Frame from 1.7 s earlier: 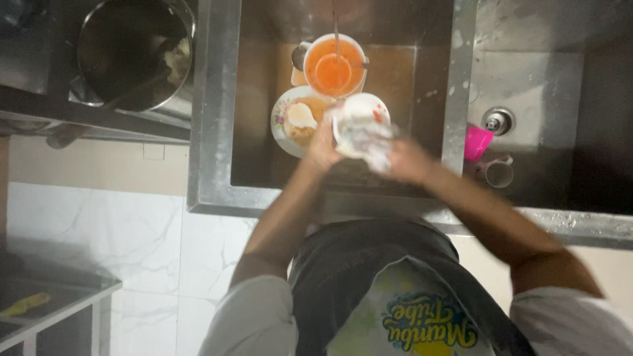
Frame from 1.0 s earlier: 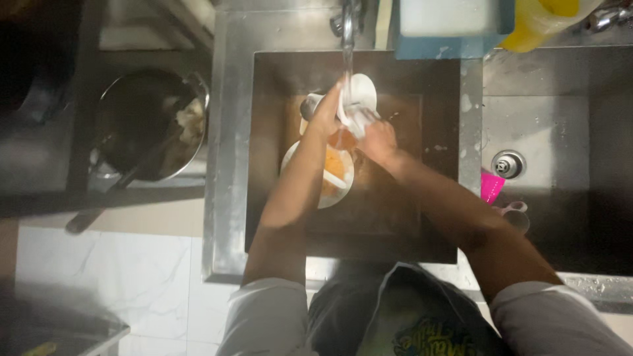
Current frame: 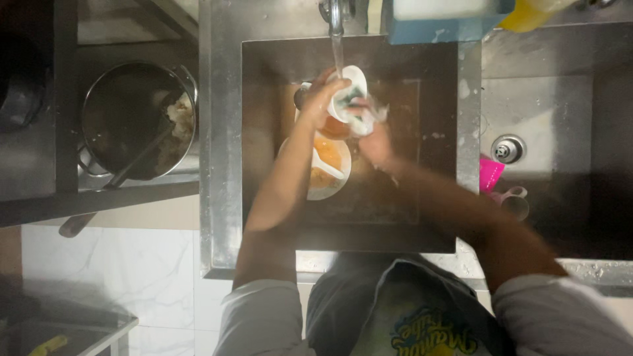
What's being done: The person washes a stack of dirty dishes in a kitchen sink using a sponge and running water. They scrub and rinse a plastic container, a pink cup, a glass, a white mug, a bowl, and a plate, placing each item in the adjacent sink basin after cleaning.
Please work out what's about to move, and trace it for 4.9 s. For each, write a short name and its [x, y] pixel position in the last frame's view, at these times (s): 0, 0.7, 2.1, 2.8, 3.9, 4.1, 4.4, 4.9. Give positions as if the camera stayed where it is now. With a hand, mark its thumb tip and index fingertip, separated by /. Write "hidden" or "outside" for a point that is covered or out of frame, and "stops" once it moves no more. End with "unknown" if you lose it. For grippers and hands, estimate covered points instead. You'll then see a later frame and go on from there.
soapy green and yellow sponge: [358, 112] [468, 145] outside [399, 102] [395, 173] [383, 184] [384, 172] [428, 177]
small white bowl with red motif: [348, 93] [446, 106] [500, 135] stops
small white bowl: [336, 108] [336, 108] [353, 115] [383, 129] [380, 189] [380, 181] [375, 181] [393, 179]
left hand: [349, 84]/[346, 75] [401, 136]/[400, 98] [347, 117]/[345, 113] [370, 131]/[375, 126] [373, 182]/[376, 162] [362, 175]/[377, 165] [367, 161]/[374, 150] [378, 163]/[391, 150]
right hand: [349, 132]/[346, 111] [480, 123]/[471, 113] [466, 3]/outside [389, 113]/[392, 93] [387, 171]/[402, 157] [372, 197]/[372, 178] [385, 192]/[377, 172] [408, 183]/[411, 154]

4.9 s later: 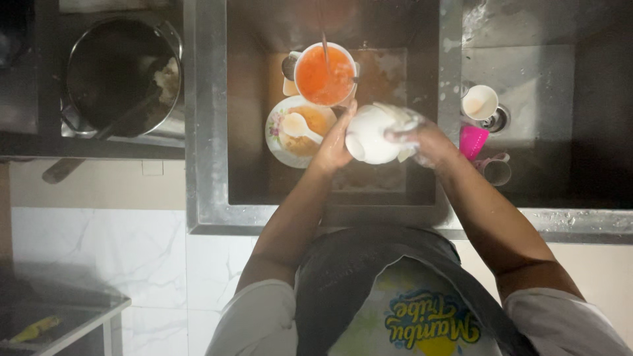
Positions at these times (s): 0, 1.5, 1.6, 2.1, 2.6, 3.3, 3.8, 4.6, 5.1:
soapy green and yellow sponge: [405, 129] [498, 100] [493, 101] [511, 84] [395, 84] [381, 119] [510, 101] [516, 93] [380, 62]
small white bowl: [373, 134] [484, 104] stops
metal spoon: [354, 79] hidden hidden [340, 106] [381, 116] [382, 95] [507, 84] [499, 102] [495, 113]
left hand: [357, 117]/[371, 106] [339, 101]/[333, 90] [339, 92]/[329, 87] [340, 89]/[339, 94] [379, 126]/[385, 126] [375, 122]/[370, 119] [341, 111]/[334, 110] [345, 95]/[343, 97] [326, 85]/[327, 81]
right hand: [385, 133]/[390, 109] [494, 104]/[501, 90] [487, 106]/[491, 96] [503, 86]/[514, 67] [394, 84]/[402, 68] [389, 104]/[386, 97] [501, 88]/[503, 82] [500, 94]/[537, 70] [363, 80]/[374, 58]

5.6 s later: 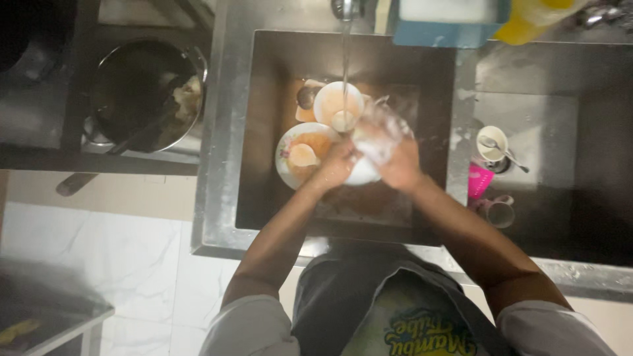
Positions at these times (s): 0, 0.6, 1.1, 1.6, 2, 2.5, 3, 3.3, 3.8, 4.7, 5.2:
soapy green and yellow sponge: [379, 133] [412, 164] [430, 153] [380, 131] [398, 149] [364, 170] [385, 132] [371, 150] [381, 180] [569, 177] [532, 191]
large white bowl: [368, 158] [388, 124] [385, 141] [346, 125] [376, 151] [387, 146] [397, 155] [407, 155] [414, 150] [571, 180] [547, 195]
left hand: [366, 146]/[368, 137] [392, 173]/[395, 164] [357, 173]/[346, 144] [333, 146]/[311, 114] [356, 152]/[351, 120] [353, 146]/[353, 119] [359, 156]/[356, 122] [368, 157]/[359, 127] [376, 157]/[376, 122] [359, 184]/[358, 171] [350, 146]/[349, 142]
right hand: [379, 142]/[380, 116] [434, 145]/[413, 136] [412, 153]/[414, 134] [362, 148]/[363, 130] [390, 168]/[376, 157] [367, 168]/[361, 151] [379, 146]/[377, 136] [365, 162]/[359, 158] [378, 196]/[380, 167] [553, 163]/[583, 162] [522, 190]/[542, 190]

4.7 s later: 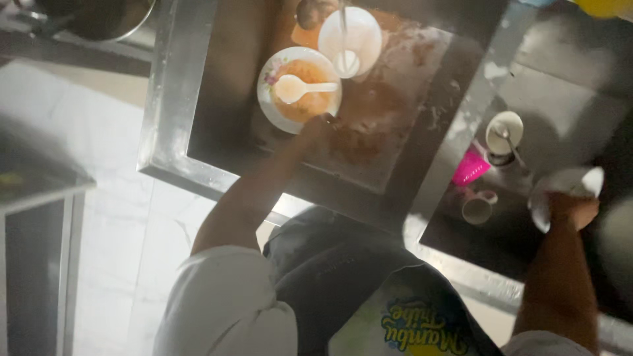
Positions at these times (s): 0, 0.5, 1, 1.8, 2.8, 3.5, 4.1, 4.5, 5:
soapy green and yellow sponge: [564, 193] [519, 195] [482, 173] [374, 110] [362, 147] [543, 142] [605, 128] outside [495, 32]
large white bowl: [564, 198] [532, 204] stops
tiny white sauce cup: [346, 63] [347, 72] [342, 89] [362, 95] [353, 126] [504, 138] stops
plain white plate: [350, 41] [350, 41] [350, 41] [350, 41] [350, 41] [350, 41] [353, 45] [358, 39] [370, 79]
left hand: [341, 139]/[345, 124] [349, 90]/[350, 85] [347, 90]/[348, 83] [370, 115]/[378, 105] [335, 114]/[362, 115] [325, 101]/[330, 99] [349, 60]/[335, 38] [342, 46]/[334, 27] [362, 66]/[369, 48]
right hand: [555, 174]/[588, 182] [510, 190]/[530, 196] outside [376, 112]/[379, 96] [341, 161]/[336, 147] [521, 134]/[549, 138] [541, 133]/[578, 123] outside [489, 62]/[492, 55]

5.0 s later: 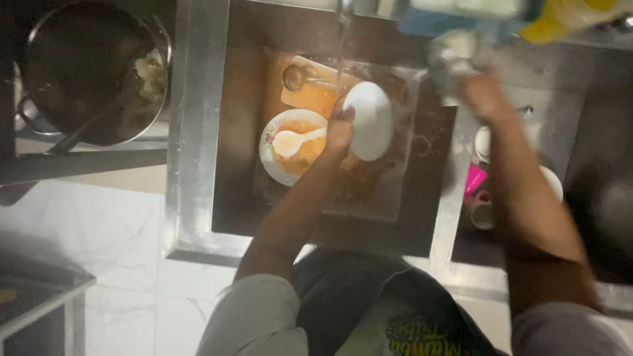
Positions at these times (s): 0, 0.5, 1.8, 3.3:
soapy green and yellow sponge: [455, 59] [393, 125] [415, 152] [418, 122]
plain white plate: [367, 121] [378, 147] [388, 157] [404, 175]
left hand: [352, 110]/[353, 94] [334, 130]/[348, 114] [347, 146]/[359, 127] [376, 198]/[387, 174]
right hand: [457, 83]/[458, 78] [370, 160]/[365, 140] [398, 159]/[405, 145] [385, 156]/[381, 144]

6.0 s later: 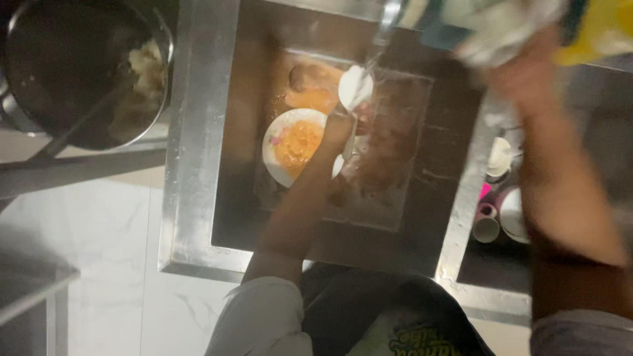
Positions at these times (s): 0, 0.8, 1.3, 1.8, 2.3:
soapy green and yellow sponge: hidden [404, 145] [390, 184] [430, 187] [453, 160]
white plastic rice paddle: [353, 96] [371, 162] [356, 118] [382, 129] [407, 173]
left hand: [357, 117]/[361, 109] [383, 170]/[391, 152] [361, 127]/[349, 104] [375, 144]/[390, 154] [392, 184]/[399, 208]

